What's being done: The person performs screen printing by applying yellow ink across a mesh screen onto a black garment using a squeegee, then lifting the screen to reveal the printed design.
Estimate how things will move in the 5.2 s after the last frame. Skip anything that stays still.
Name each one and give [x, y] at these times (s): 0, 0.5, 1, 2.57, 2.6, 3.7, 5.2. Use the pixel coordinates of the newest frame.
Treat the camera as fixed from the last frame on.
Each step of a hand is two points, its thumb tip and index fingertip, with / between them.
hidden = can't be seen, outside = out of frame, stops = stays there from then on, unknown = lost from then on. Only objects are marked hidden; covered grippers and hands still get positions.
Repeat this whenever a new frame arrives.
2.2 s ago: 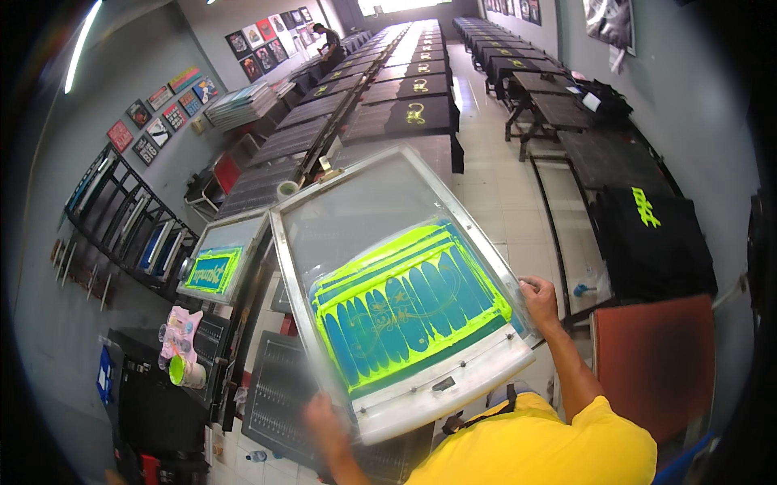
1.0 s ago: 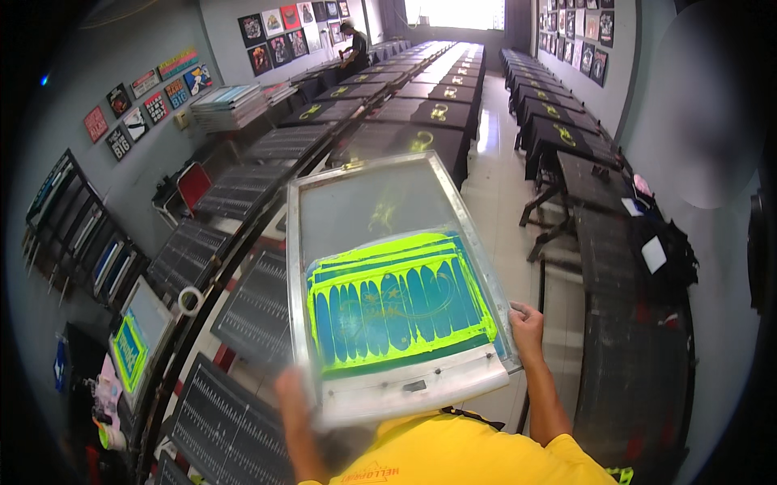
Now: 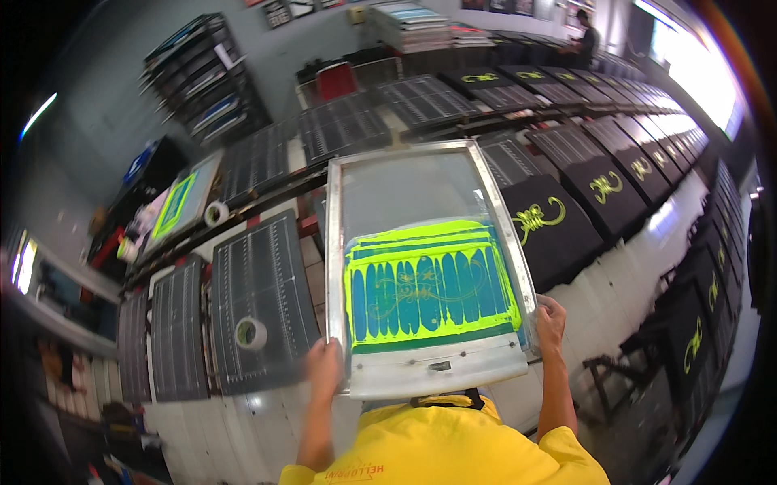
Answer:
aluminium-framed printing screen: [425, 261] [406, 263] stops
metal-handled squeegee: [439, 367] [444, 351] [443, 344] [437, 346] [437, 346] [439, 325] [412, 275]
left hand: [331, 340]/[335, 346] [338, 349]/[344, 357] [335, 342]/[342, 355] [338, 341]/[339, 352] [337, 341]/[339, 352] [437, 356]/[450, 362] [435, 356]/[440, 368]
right hand: [540, 309]/[535, 296] [522, 280]/[516, 271] [520, 275]/[513, 266] [510, 271]/[506, 266] [510, 271]/[506, 265] [462, 324]/[453, 318] [441, 269]/[429, 258]

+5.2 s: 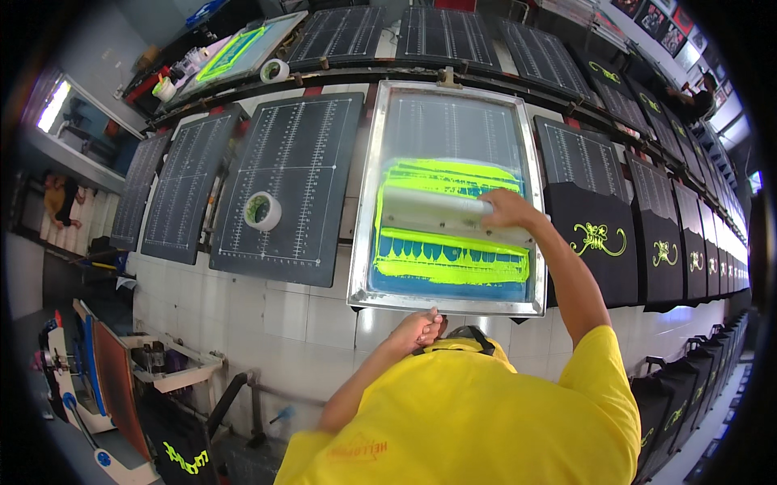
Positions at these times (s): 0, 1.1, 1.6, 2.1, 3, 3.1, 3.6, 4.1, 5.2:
metal-handled squeegee: [452, 212] [456, 277] [453, 275] [453, 275] [453, 210] [453, 234] [449, 267] [452, 188] [434, 299]
left hand: [436, 307]/[435, 322] [434, 309]/[435, 323] [409, 299]/[412, 277] [385, 282]/[395, 262] [387, 201]/[394, 195] [385, 223]/[395, 212] [384, 252]/[393, 241] [386, 184]/[394, 179] [382, 304]/[379, 274]
right hand: [485, 226]/[479, 208] [483, 288]/[481, 281] [482, 284]/[480, 276] [524, 286]/[519, 275] [521, 223]/[519, 216] [523, 245]/[521, 235] [518, 269]/[515, 255] [521, 202]/[520, 196] [510, 309]/[520, 285]

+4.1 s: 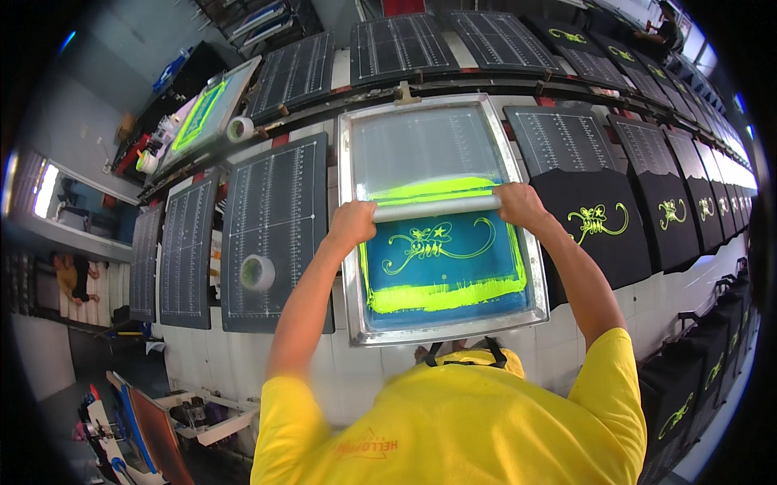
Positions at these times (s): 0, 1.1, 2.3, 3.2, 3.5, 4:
aluminium-framed printing screen: [435, 212] [435, 212] [448, 214] [590, 203] [587, 200] [585, 197]
metal-handled squeegee: [435, 206] [446, 322] [452, 326] [597, 300] [594, 292] [591, 288]
left hand: [364, 224]/[370, 217] [384, 341]/[374, 314] [340, 299]/[343, 308] [517, 281]/[511, 288] [516, 275]/[510, 281] [514, 271]/[506, 280]
right hand: [503, 208]/[501, 201] [511, 321]/[517, 295] [552, 265]/[551, 257] [650, 256]/[646, 247] [646, 249]/[641, 241] [644, 244]/[640, 235]

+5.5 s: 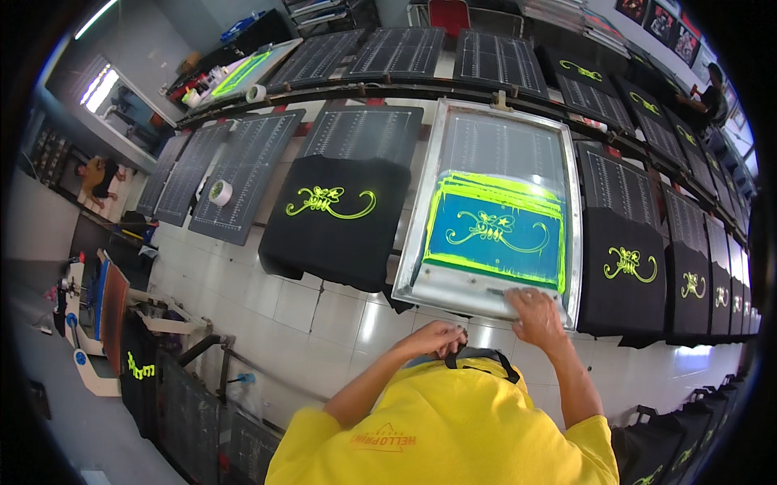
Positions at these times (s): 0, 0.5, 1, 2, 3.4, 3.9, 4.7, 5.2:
metal-handled squeegee: [481, 295] [500, 254] [503, 214] [496, 280] [502, 215] [492, 289] [503, 204] [490, 295]
left hand: [461, 331]/[461, 342] [476, 313]/[481, 326] [474, 317]/[475, 332] [465, 300]/[467, 288] [445, 204]/[450, 200] [432, 272]/[439, 262] [443, 197]/[446, 194] [429, 281]/[437, 270]
right hand: [522, 319]/[512, 294] [522, 272]/[521, 257] [525, 226]/[526, 215] [519, 296]/[521, 280] [559, 233]/[558, 226] [556, 302]/[555, 291] [560, 224]/[559, 218] [553, 308]/[553, 296]

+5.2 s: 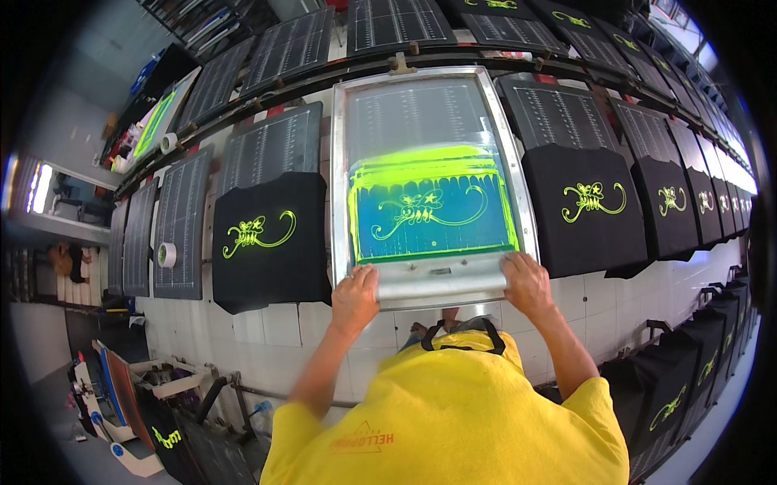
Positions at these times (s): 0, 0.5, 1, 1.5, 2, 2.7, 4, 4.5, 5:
aluminium-framed printing screen: [427, 182] [427, 182] [426, 181] [429, 182] [500, 170] [590, 179] [585, 174] [597, 176] [584, 173]
metal-handled squeegee: [441, 276] [441, 291] [435, 294] [434, 291] [500, 291] [583, 274] [581, 269] [581, 260] [581, 226]
left hand: [368, 285]/[373, 271] [384, 315]/[378, 284] [331, 266]/[330, 272] [326, 264]/[326, 273] [385, 266]/[385, 269] [509, 250]/[501, 256] [509, 244]/[500, 255] [589, 298]/[584, 308] [584, 276]/[592, 287]
right hand: [511, 276]/[507, 264] [494, 307]/[501, 275] [533, 246]/[532, 238] [538, 242]/[534, 235] [597, 240]/[593, 231] [647, 237]/[643, 230] [642, 230]/[638, 224] [624, 280]/[618, 259] [616, 239]/[619, 228]

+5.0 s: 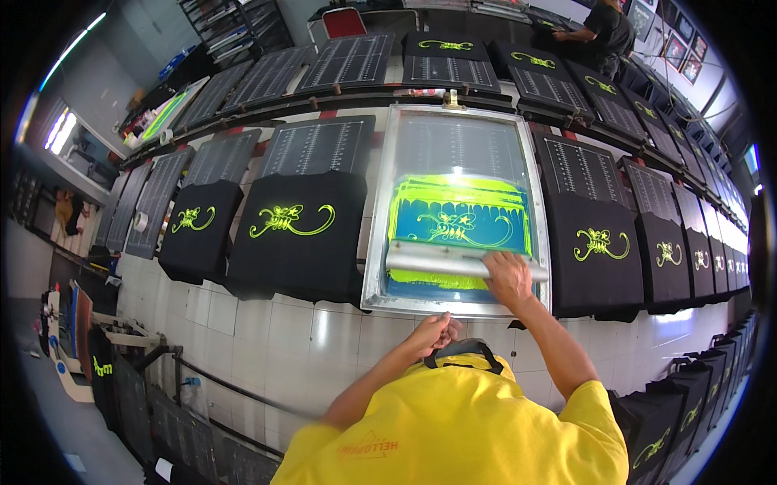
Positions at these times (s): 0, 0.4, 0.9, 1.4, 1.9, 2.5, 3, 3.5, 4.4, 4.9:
metal-handled squeegee: [463, 262] [464, 212] [464, 217] [465, 278] [467, 273] [459, 267] [460, 231] [457, 290] [461, 262] [450, 308]
left hand: [447, 312]/[457, 326] [448, 318]/[450, 332] [447, 315]/[447, 330] [442, 307]/[440, 296] [402, 275]/[407, 267] [401, 254]/[405, 246] [401, 225]/[404, 220] [395, 277]/[402, 267] [395, 259]/[401, 249] [392, 315]/[401, 292]
right hand: [488, 277]/[488, 264] [486, 221]/[485, 210] [491, 220]/[485, 209] [492, 287]/[492, 274] [528, 286]/[526, 272] [525, 272]/[523, 263] [526, 242]/[523, 230] [525, 289]/[522, 278] [531, 268]/[528, 260] [504, 329]/[516, 296]

